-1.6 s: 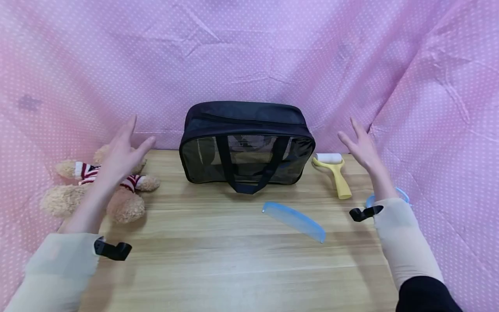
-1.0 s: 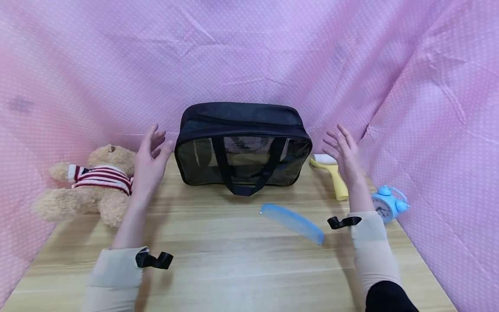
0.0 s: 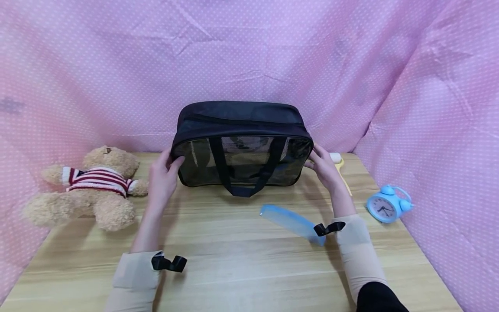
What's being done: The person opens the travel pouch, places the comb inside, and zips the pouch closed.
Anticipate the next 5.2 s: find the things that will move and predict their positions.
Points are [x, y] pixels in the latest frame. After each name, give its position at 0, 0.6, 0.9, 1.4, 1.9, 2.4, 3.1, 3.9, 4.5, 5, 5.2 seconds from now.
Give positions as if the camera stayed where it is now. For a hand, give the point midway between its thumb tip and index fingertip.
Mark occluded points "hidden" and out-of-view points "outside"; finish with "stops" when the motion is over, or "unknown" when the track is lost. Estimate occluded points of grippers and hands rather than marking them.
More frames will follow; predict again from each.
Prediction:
right hand: [304, 144] [302, 148] [302, 149] [306, 149] [311, 145] [312, 136] [312, 125] [302, 111] [286, 105] [274, 101] [268, 99]

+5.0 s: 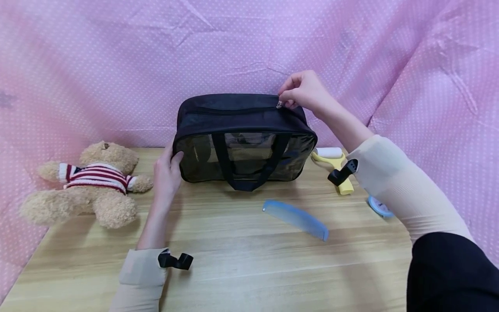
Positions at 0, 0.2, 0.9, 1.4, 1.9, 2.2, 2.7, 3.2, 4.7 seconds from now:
right hand: [278, 95] [272, 93] [259, 92] [242, 90] [224, 88] [212, 91] [195, 92] [185, 94] [207, 89]

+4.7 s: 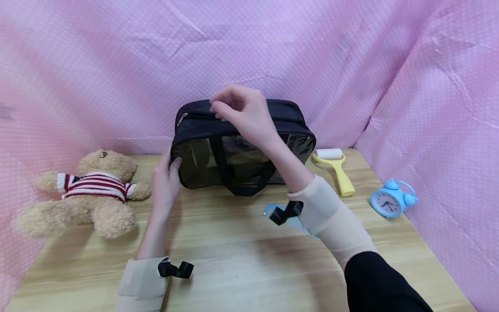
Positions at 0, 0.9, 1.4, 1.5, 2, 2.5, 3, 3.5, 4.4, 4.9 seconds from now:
left hand: [173, 148] [176, 148] [176, 148] [176, 148] [176, 148] [176, 149] [177, 148] [177, 129] [207, 114] [207, 115]
right hand: [208, 102] [272, 172] [279, 187] [279, 191] [281, 206] [287, 215] [289, 218] stops

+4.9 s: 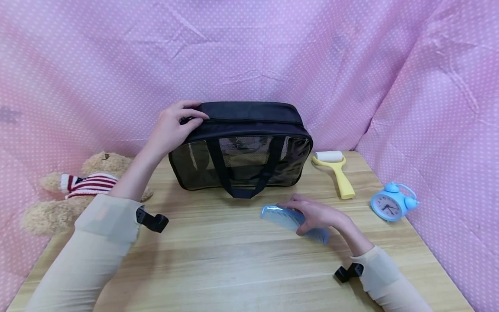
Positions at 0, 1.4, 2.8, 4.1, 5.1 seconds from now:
light blue comb: [294, 221] [293, 207] [303, 149] [268, 97] [251, 109]
right hand: [287, 222] [293, 208] [311, 149] [274, 95] [254, 105]

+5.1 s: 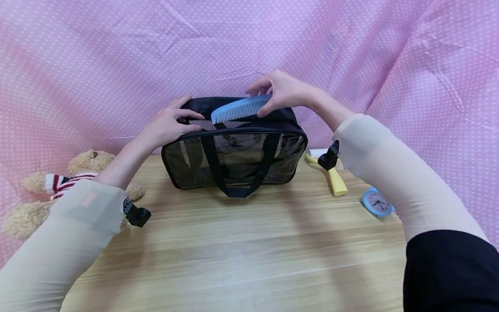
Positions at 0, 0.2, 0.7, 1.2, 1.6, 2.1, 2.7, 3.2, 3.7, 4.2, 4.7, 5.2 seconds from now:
light blue comb: [246, 107] [245, 110] [240, 116] [234, 171] stops
left hand: [198, 122] [198, 122] [197, 123] [197, 123] [197, 121] [170, 109] [166, 137] [165, 146] stops
right hand: [249, 102] [248, 105] [241, 110] [241, 110] [241, 107] [239, 97] [225, 83] [201, 83] [169, 97] [158, 114] [161, 117] [164, 116]

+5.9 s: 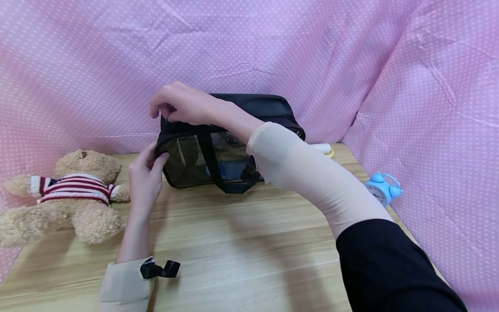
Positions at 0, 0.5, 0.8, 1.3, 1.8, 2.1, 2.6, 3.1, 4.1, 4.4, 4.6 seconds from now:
right hand: [156, 114] [164, 120] [167, 120] [171, 118] [180, 109] [184, 106] [194, 109] [203, 109] [222, 96] [229, 93] [235, 93]

